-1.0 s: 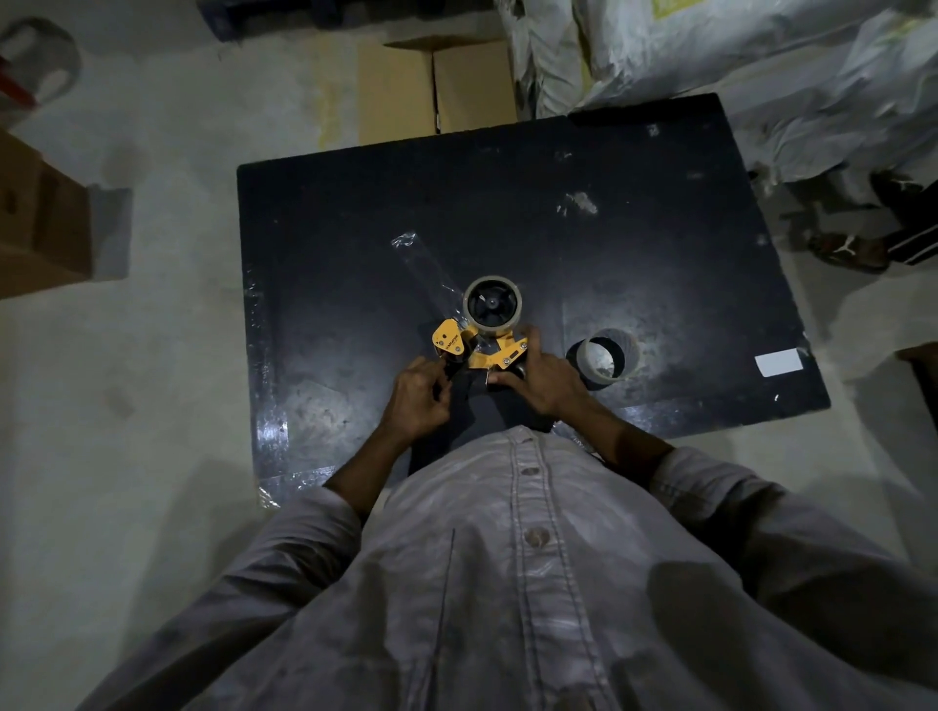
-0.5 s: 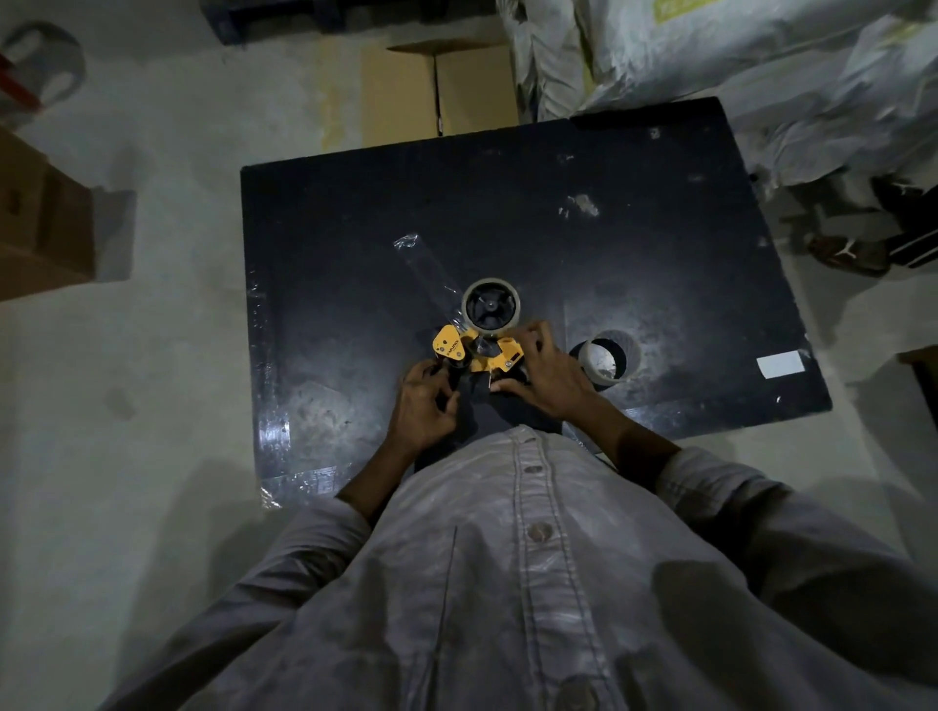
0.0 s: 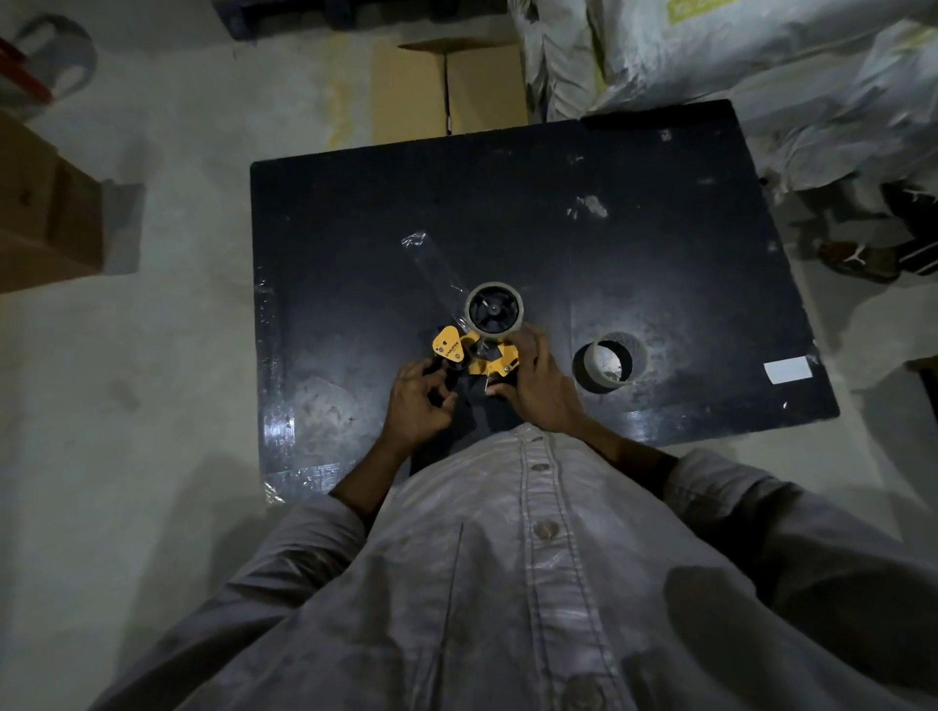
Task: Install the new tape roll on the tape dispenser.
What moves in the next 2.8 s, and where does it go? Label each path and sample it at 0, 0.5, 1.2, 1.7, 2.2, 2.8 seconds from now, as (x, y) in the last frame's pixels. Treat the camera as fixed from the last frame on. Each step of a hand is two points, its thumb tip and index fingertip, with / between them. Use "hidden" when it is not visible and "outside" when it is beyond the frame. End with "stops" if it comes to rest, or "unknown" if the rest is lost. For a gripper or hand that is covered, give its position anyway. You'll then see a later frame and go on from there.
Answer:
yellow tape dispenser with tape roll: (487, 347) (486, 355) (487, 354) (488, 354) (496, 365) (501, 355)
left hand: (450, 399)/(445, 396) (448, 403)/(444, 405) (443, 379)/(438, 377) (423, 384)/(427, 379) (459, 416)/(459, 407) (456, 408)/(435, 367)
right hand: (486, 386)/(508, 333) (482, 380)/(519, 341) (492, 383)/(528, 340) (509, 391)/(544, 355) (506, 421)/(530, 398) (498, 407)/(526, 394)

